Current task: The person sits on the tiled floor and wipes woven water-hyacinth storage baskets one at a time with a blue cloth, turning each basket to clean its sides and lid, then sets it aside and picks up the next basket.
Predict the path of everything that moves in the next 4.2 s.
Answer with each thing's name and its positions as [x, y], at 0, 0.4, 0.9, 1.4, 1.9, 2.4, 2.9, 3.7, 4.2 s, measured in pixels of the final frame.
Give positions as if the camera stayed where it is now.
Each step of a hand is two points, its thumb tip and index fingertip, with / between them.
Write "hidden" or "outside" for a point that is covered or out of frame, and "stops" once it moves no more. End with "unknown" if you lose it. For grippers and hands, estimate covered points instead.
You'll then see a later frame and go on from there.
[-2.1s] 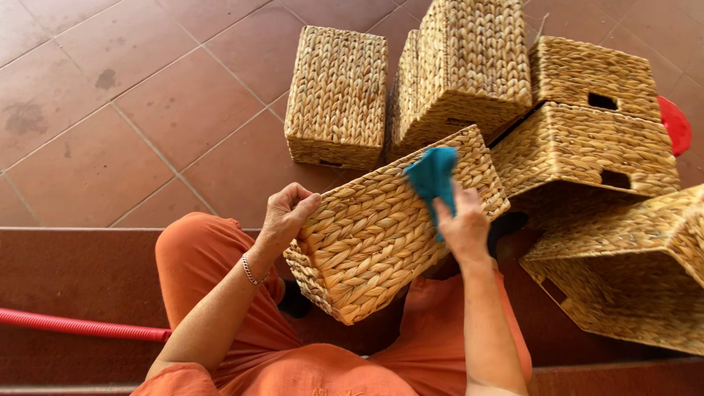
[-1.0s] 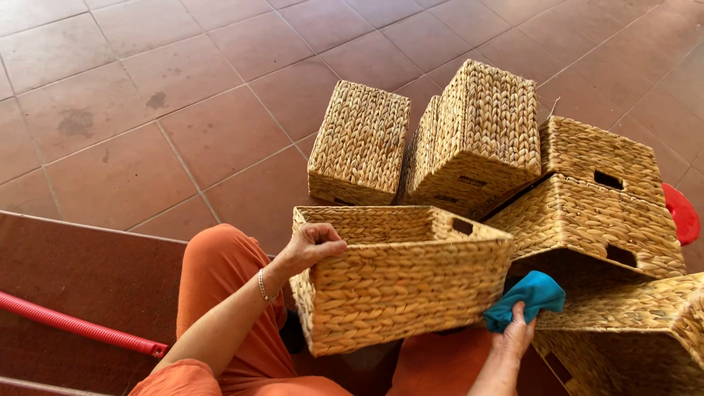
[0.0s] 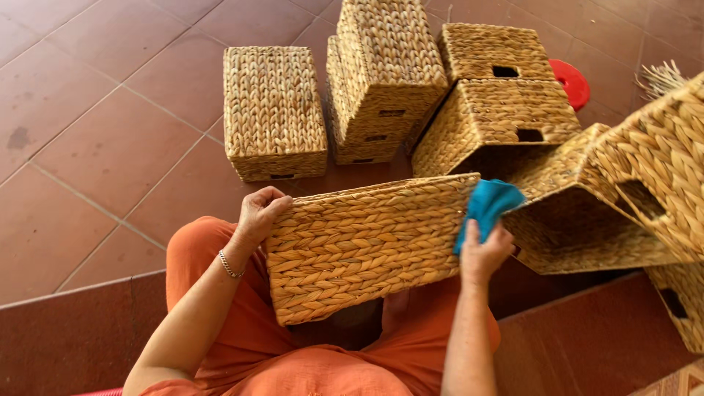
woven water-hyacinth basket: [368, 246] [382, 235] [374, 234] [366, 246] [368, 241] [357, 249] [369, 251] [366, 235] [362, 235]
blue cloth: [487, 209] [283, 242] [428, 204] [434, 221] [262, 282] [476, 241] [299, 249] [274, 277] [436, 220]
left hand: [290, 200]/[289, 205] [282, 197]/[281, 207] [274, 196]/[271, 210] [265, 208]/[262, 216] [258, 205]/[256, 214] [259, 203]/[255, 210] [256, 206]/[254, 215] [258, 198]/[259, 204] [260, 195]/[259, 203]
right hand: [470, 220]/[487, 213] [324, 264]/[317, 237] [414, 230]/[435, 213] [432, 243]/[450, 223] [296, 302]/[296, 276] [473, 234]/[495, 224] [332, 272]/[328, 248] [311, 293]/[308, 268] [426, 247]/[451, 233]

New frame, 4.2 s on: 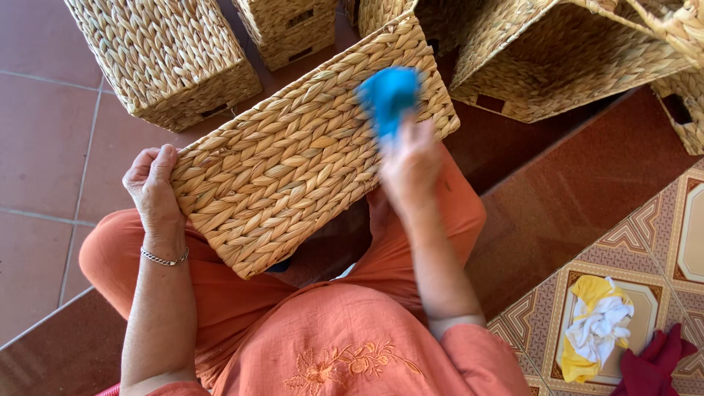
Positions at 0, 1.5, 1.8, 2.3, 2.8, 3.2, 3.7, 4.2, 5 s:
woven water-hyacinth basket: [313, 148] [321, 145] [326, 141] [314, 150] [327, 167] [318, 158] [335, 130] [302, 138] [310, 138]
blue cloth: [389, 101] [461, 64] [273, 170] [452, 73] [479, 98] [498, 99] [492, 125] [369, 156] [462, 86]
left hand: [167, 148]/[172, 157] [189, 138]/[196, 152] [185, 142]/[192, 152] [188, 139]/[195, 142] [357, 96]/[340, 96] [334, 99]/[321, 99] [284, 117]/[285, 129] [312, 147]/[304, 152] [236, 117]/[236, 136]
right hand: [387, 138]/[410, 111] [444, 88]/[468, 60] [312, 192]/[306, 164] [445, 94]/[460, 68] [470, 109]/[472, 96] [494, 115]/[491, 97] [481, 144]/[490, 120] [371, 181]/[387, 154] [449, 107]/[472, 84]

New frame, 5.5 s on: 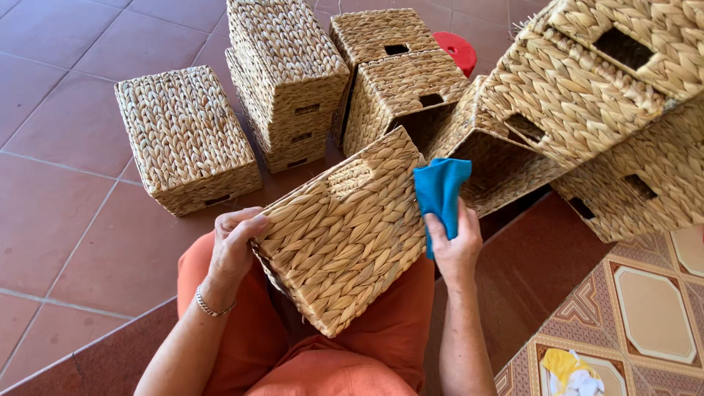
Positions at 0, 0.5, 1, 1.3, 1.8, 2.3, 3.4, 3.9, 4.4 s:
woven water-hyacinth basket: [343, 229] [351, 245] [360, 226] [339, 236] [335, 191] [335, 190] [323, 199] [328, 196] [333, 189]
blue cloth: [440, 194] [365, 200] [297, 264] [409, 145] [264, 195] [271, 189] [396, 132] [344, 160] [264, 239]
left hand: [264, 215]/[257, 236] [273, 233]/[280, 242] [266, 214]/[265, 235] [263, 205]/[262, 226] [240, 167]/[249, 180] [240, 169]/[249, 181] [231, 171]/[242, 189] [230, 173]/[243, 190] [240, 175]/[240, 197]
right hand: [431, 214]/[454, 193] [381, 232]/[391, 203] [325, 289]/[334, 255] [405, 175]/[422, 150] [305, 221]/[298, 183] [308, 211]/[311, 178] [388, 159]/[405, 139] [360, 191]/[368, 159] [317, 252]/[304, 215]

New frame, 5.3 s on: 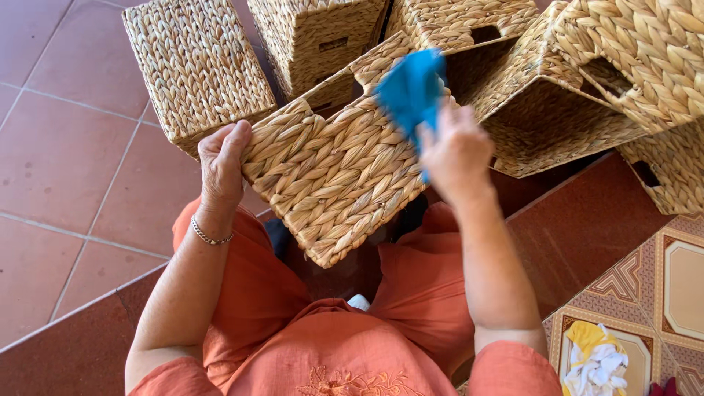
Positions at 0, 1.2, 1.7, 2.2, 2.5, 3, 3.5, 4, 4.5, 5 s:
woven water-hyacinth basket: [341, 154] [356, 143] [336, 156] [347, 190] [361, 193] [360, 180] [340, 186] [337, 185] [350, 184] [347, 184]
blue cloth: [412, 93] [302, 191] [453, 104] [467, 134] [484, 132] [378, 154] [358, 151] [445, 129] [264, 225] [403, 146]
left hand: [243, 126]/[254, 143] [240, 123]/[253, 136] [276, 80]/[279, 70] [385, 87]/[373, 108] [340, 126]/[339, 134] [273, 128]/[280, 135] [231, 151]/[239, 161] [241, 167]/[244, 177] [254, 171]/[247, 184] [249, 161]/[247, 174]
right hand: [410, 131]/[431, 103] [354, 212]/[346, 172] [457, 124]/[464, 101] [476, 150]/[471, 141] [483, 150]/[481, 137] [392, 182]/[404, 154] [361, 187]/[373, 162] [433, 150]/[451, 129] [314, 234]/[299, 211] [395, 176]/[417, 154]

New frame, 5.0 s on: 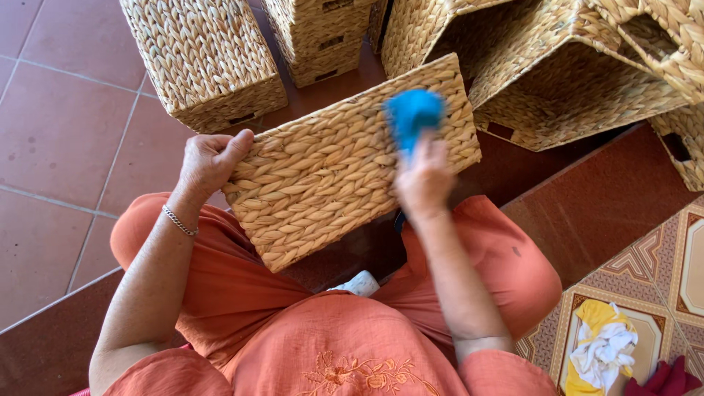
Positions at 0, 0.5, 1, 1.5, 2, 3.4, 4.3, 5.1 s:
woven water-hyacinth basket: [352, 160] [349, 159] [354, 150] [345, 163] [359, 151] [356, 158] [335, 131] [344, 127]
blue cloth: [414, 118] [423, 105] [240, 219] [463, 114] [285, 173] [385, 130] [374, 151] [491, 115]
left hand: [248, 136]/[246, 149] [245, 138]/[247, 150] [244, 135]/[244, 148] [250, 135]/[249, 147] [246, 131]/[246, 147] [269, 138]/[263, 145] [201, 102]/[209, 105] [204, 96]/[212, 102]
right hand: [404, 150]/[429, 127] [420, 134]/[441, 105] [285, 234]/[272, 209] [446, 133]/[473, 111] [327, 191]/[319, 165] [386, 166]/[399, 138] [387, 175]/[407, 148] [488, 112]/[487, 102]

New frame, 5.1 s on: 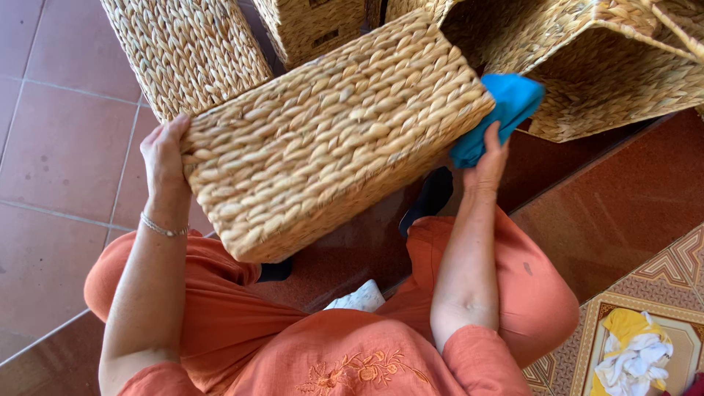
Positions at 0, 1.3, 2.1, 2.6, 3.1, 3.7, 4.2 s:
woven water-hyacinth basket: [336, 137] [328, 170] [323, 162] [325, 169] [331, 169] [332, 147] [320, 144]
blue cloth: [503, 112] [260, 205] [254, 267] [407, 132] [325, 98] [319, 203] [418, 177]
left hand: [182, 116]/[192, 121] [227, 225]/[228, 203] [229, 215]/[226, 194] [231, 221]/[230, 199] [235, 221]/[235, 202] [222, 104]/[194, 102] [218, 91]/[219, 94]
right hand: [498, 110]/[499, 96] [305, 217]/[293, 202] [299, 267]/[280, 247] [405, 162]/[413, 147] [346, 111]/[344, 102] [341, 223]/[337, 192] [390, 169]/[403, 160]

